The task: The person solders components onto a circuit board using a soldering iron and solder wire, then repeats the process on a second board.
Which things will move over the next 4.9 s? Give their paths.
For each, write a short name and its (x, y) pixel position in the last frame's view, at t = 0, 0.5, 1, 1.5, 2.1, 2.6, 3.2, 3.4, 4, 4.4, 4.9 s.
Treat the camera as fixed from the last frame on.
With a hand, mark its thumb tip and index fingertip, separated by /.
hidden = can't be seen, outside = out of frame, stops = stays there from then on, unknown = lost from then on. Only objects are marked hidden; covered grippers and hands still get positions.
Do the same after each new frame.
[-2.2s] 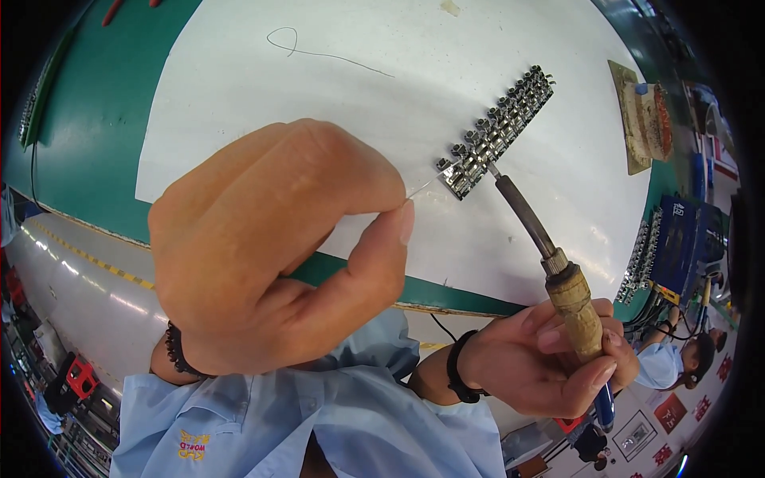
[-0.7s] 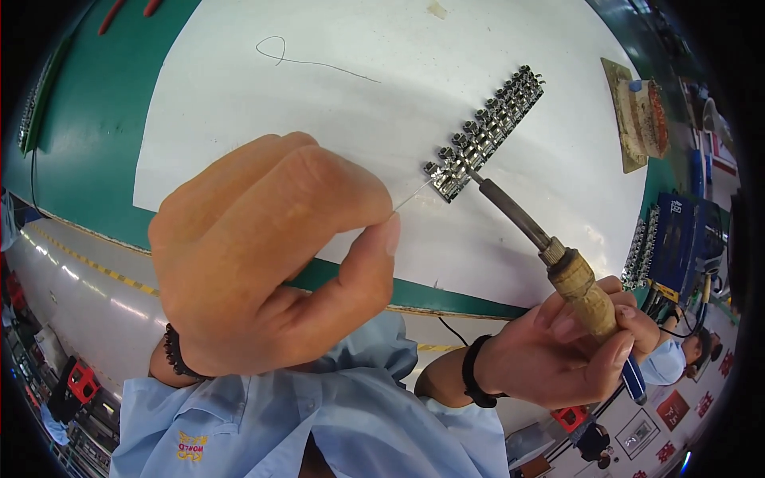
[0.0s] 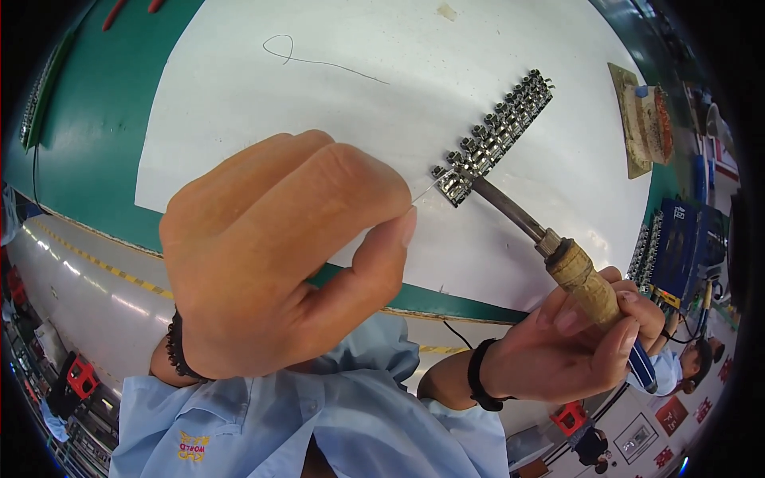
soldering iron with tan and blue handle: (569, 265) (568, 264) (559, 309) (548, 293) (544, 291) (549, 300) (543, 293) (541, 294) (559, 305) (592, 303) (605, 303)
long silver solder wire: (420, 196) (419, 186) (409, 217) (411, 218) (404, 219) (408, 223) (415, 212) (421, 205) (391, 210) (444, 235) (92, 265)
narrow circuit board with metal components: (495, 136) (495, 136) (495, 136) (495, 136) (495, 136) (495, 136) (495, 136) (495, 136) (495, 136) (501, 139) (86, 118)
left hand: (371, 208)/(388, 206) (380, 194)/(385, 187) (371, 223)/(366, 217) (376, 229)/(376, 223) (374, 219)/(373, 219) (367, 229)/(374, 225) (374, 221)/(384, 220) (379, 217)/(386, 218) (362, 228)/(347, 219) (431, 212)/(414, 178) (109, 212)/(82, 191)
right hand: (643, 332)/(633, 294) (644, 324)/(629, 294) (609, 400)/(617, 354) (598, 385)/(611, 343) (596, 385)/(608, 341) (600, 394)/(607, 348) (595, 381)/(606, 340) (593, 380)/(603, 341) (610, 398)/(614, 353) (625, 383)/(624, 347) (615, 337)/(621, 325)

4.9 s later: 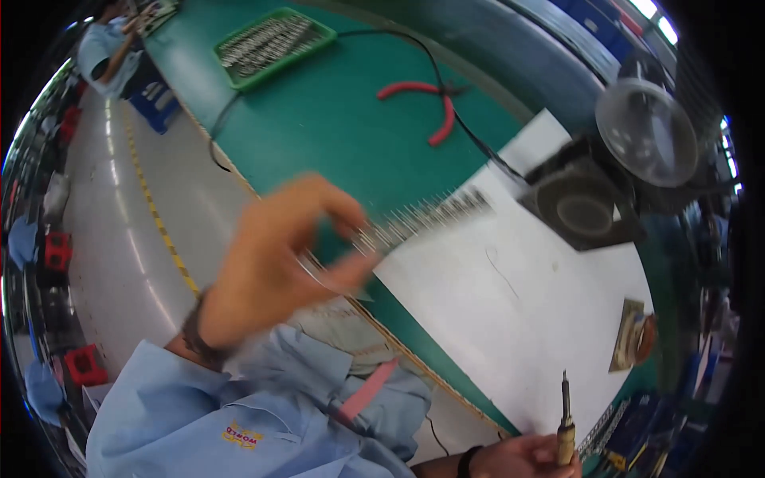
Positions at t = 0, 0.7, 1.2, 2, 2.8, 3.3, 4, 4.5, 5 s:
soldering iron with tan and blue handle: (565, 435) (556, 424) (605, 463) (630, 421) (628, 418) (620, 414) (575, 369) (567, 347) (554, 377)
long silver solder wire: (313, 270) (391, 283) (440, 291) (439, 289) (443, 300) (464, 301) (462, 313) (461, 328) (483, 399)
narrow circuit board with metal components: hidden hidden (602, 425) (608, 412) (601, 410) (572, 406) (518, 359) (521, 333) (524, 332)
left hand: (359, 258)/(349, 228) (336, 140)/(279, 134) (434, 292)/(406, 289) (433, 288)/(409, 289) (435, 302)/(413, 305) (445, 307)/(441, 308) (444, 306)/(436, 305) (444, 311)/(440, 305) (470, 398)/(479, 384)
right hand: (567, 455)/(573, 451) (565, 466)/(571, 452) (574, 459)/(590, 454) (597, 429)/(605, 423) (592, 423)/(603, 425) (573, 404)/(595, 411) (516, 379)/(540, 374) (485, 357)/(531, 358) (462, 402)/(501, 397)

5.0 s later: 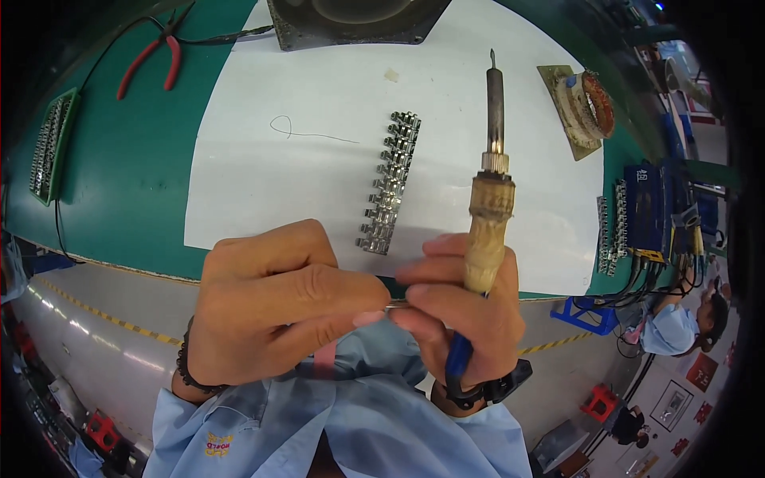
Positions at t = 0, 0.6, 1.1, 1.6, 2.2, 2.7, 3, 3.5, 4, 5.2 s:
soldering iron with tan and blue handle: (490, 215) (505, 241) (541, 223) (490, 187) (482, 189) (513, 232) (504, 232) (499, 236) (467, 224) (464, 224)
long silver solder wire: (396, 305) (354, 332) (221, 297) (240, 183) (291, 133) (313, 131) (312, 125) (345, 147) (388, 158) (401, 148)
narrow circuit board with metal components: (391, 183) (391, 183) (391, 183) (388, 180) (383, 185) (353, 234) stops
left hand: (374, 314)/(368, 293) (277, 361)/(266, 327) (196, 306)/(194, 289) (177, 236)/(174, 232) (189, 197)/(190, 207) (220, 186)/(217, 184) (215, 162)/(223, 159) (267, 157)/(267, 163) (391, 180)/(362, 195) (377, 187)/(362, 198)
right hand: (379, 318)/(421, 289) (414, 318)/(453, 304) (445, 278)/(486, 271) (373, 242)/(434, 226) (350, 261)/(412, 249) (376, 298)/(435, 274) (396, 263)/(443, 259) (409, 252)/(446, 261) (380, 261)/(414, 277) (379, 261)/(408, 287)

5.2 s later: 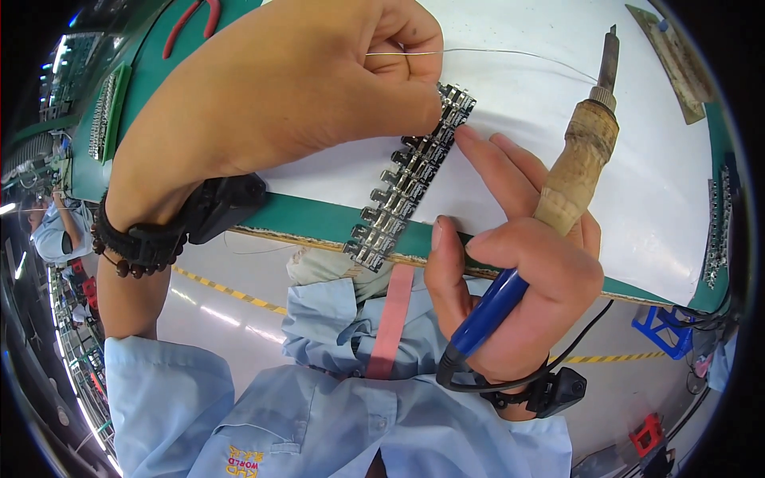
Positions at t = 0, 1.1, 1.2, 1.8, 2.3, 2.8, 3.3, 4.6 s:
soldering iron with tan and blue handle: (574, 173) (576, 170) (572, 166) (579, 175) (582, 169) (581, 165) (583, 167) (690, 206)
long silver solder wire: (478, 50) (459, 58) (456, 58) (452, 61) (454, 68) (430, 66) (435, 65) (415, 163)
narrow circuit board with metal components: (412, 174) (414, 173) (414, 170) (414, 174) (415, 176) (415, 174) (413, 176) (435, 109)
left hand: (452, 108)/(427, 115) (435, 120)/(405, 130) (412, 124)/(385, 131) (408, 146)/(383, 145) (412, 145)/(398, 142) (402, 161)/(376, 159) (402, 159)/(379, 159) (388, 190)/(357, 183)
right hand: (457, 218)/(493, 257) (463, 211)/(498, 244) (462, 210)/(500, 240) (455, 219)/(496, 240) (457, 218)/(498, 238) (458, 214)/(500, 232) (457, 213)/(500, 231) (454, 237)/(533, 293)

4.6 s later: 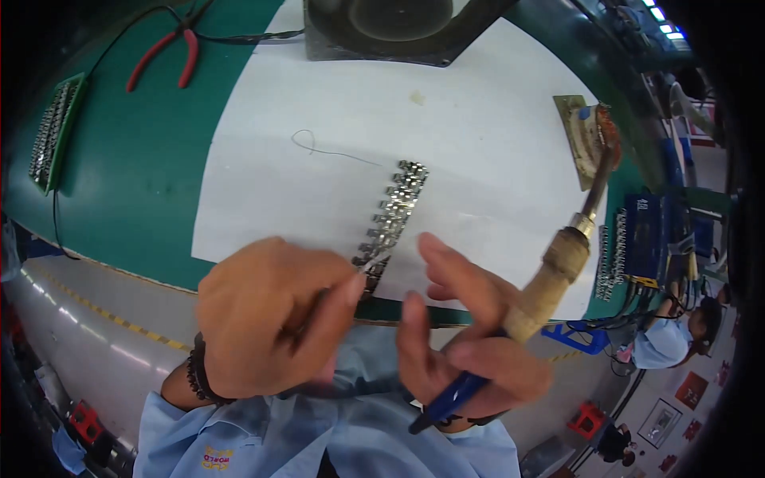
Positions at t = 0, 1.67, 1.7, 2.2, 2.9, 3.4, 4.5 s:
soldering iron with tan and blue handle: (552, 281) (514, 254) (511, 253) (494, 243) (492, 237) (539, 241) (512, 222)
long silver solder wire: (377, 259) (326, 288) (326, 288) (329, 289) (324, 283) (325, 286) (330, 282)
left hand: (354, 275)/(340, 274) (283, 316)/(257, 312) (282, 315)/(257, 309) (285, 317)/(259, 306) (303, 300)/(266, 300) (294, 314)/(263, 303) (299, 299)/(272, 300)
right hand: (398, 303)/(452, 336) (574, 311)/(574, 279) (571, 309)/(572, 278) (550, 295)/(555, 267) (555, 287)/(550, 262) (583, 304)/(590, 269) (582, 258)/(564, 230)

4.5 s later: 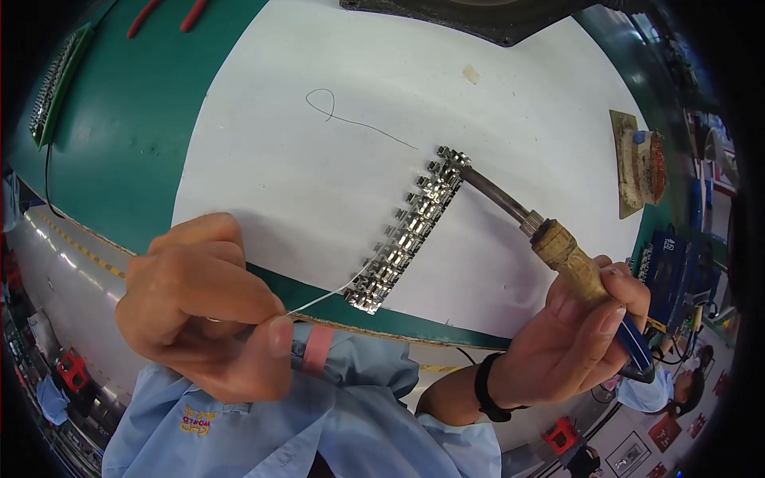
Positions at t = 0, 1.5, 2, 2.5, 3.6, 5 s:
soldering iron with tan and blue handle: (557, 246) (538, 268) (544, 269) (551, 264) (548, 257) (537, 273)
left hand: (294, 306)/(259, 305) (295, 314)/(257, 311) (304, 324)/(253, 305) (311, 318)/(256, 304) (301, 316)/(254, 310) unknown
right hand: (624, 308)/(609, 268) (596, 350)/(615, 303) (590, 347)/(612, 304) (617, 327)/(610, 303) (616, 328)/(606, 287) (605, 349)/(610, 308)

